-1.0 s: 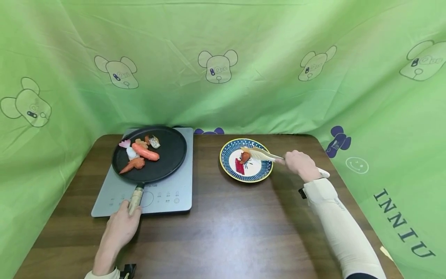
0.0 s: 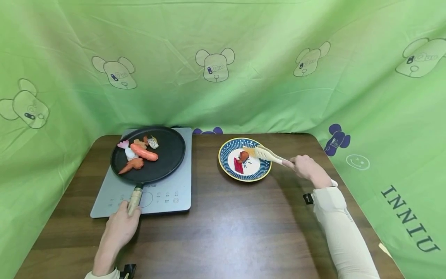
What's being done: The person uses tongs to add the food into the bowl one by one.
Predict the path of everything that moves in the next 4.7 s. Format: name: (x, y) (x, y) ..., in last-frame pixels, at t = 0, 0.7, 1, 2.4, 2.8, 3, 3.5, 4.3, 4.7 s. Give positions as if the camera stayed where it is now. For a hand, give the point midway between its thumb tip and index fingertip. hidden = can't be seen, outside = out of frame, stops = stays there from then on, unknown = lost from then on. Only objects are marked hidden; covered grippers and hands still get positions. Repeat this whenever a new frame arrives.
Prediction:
cream kitchen tongs: (284, 162) (284, 160) (282, 160) (282, 162) (281, 160) (279, 160) (274, 155) (271, 155) (268, 155)
brown chicken drumstick: (243, 157) (243, 157) (243, 157) (243, 157) (242, 156) (241, 156) (239, 155) (235, 154) (234, 152)
right hand: (292, 167) (292, 165) (291, 163) (286, 167) (286, 164) (284, 164) (280, 159) stops

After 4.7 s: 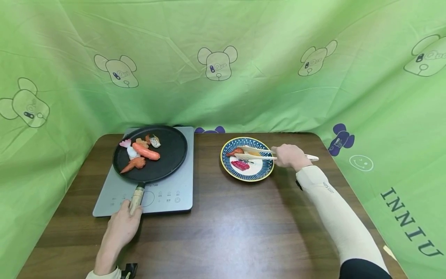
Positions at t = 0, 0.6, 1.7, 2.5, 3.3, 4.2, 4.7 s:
right hand: (280, 159) (271, 159) (275, 163) (275, 161) (276, 162) (277, 165) (279, 164)

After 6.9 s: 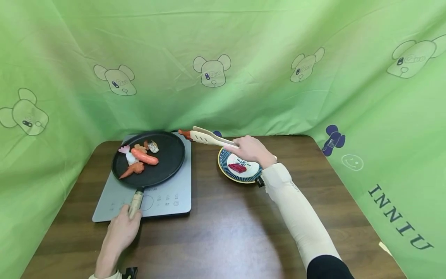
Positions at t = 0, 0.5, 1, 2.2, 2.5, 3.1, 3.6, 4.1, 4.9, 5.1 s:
cream kitchen tongs: (229, 144) (210, 146) (199, 151) (190, 156) (190, 156) (191, 156) (192, 156) (216, 155) (271, 163) (275, 163)
brown chicken drumstick: (187, 134) (167, 140) (156, 145) (153, 152) (153, 151) (156, 149) (161, 150) stops
right hand: (235, 151) (216, 153) (204, 157) (195, 162) (195, 162) (196, 161) (197, 161) (221, 160) (278, 164) (283, 165)

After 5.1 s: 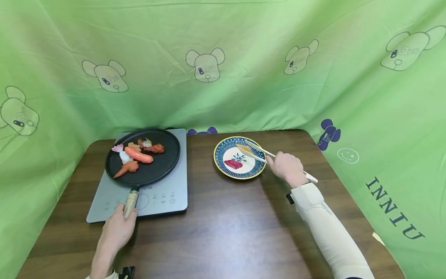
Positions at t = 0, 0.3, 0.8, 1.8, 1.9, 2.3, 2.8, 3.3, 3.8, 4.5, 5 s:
flat yellow-tan meat slice: (245, 149) (245, 149) (245, 149) (243, 148) (243, 148) (244, 148) (243, 147) (242, 147) (241, 146) (240, 147) (236, 146)

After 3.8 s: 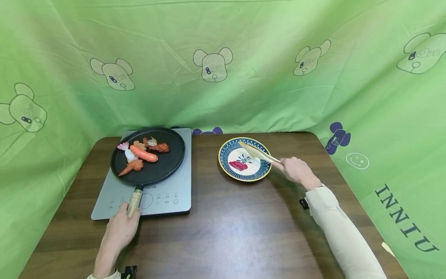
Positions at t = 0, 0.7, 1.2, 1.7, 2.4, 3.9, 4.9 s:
cream kitchen tongs: (279, 164) (280, 165) (278, 165) (274, 166) (275, 167) (241, 157) (202, 161)
flat yellow-tan meat slice: (247, 148) (246, 149) (241, 147) (237, 147) (240, 153) (204, 141) (163, 151)
right hand: (283, 168) (283, 168) (280, 169) (275, 169) (277, 171) (246, 163) (208, 167)

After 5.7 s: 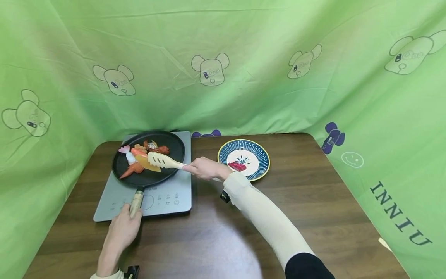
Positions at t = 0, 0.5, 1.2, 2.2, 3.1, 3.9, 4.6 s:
cream kitchen tongs: (187, 167) (182, 170) (177, 170) (173, 168) (186, 164) (227, 158) (258, 165)
flat yellow-tan meat slice: (147, 164) (142, 168) (139, 168) (137, 166) (149, 166) stops
right hand: (192, 174) (187, 176) (182, 175) (178, 174) (192, 172) (236, 165) (265, 167)

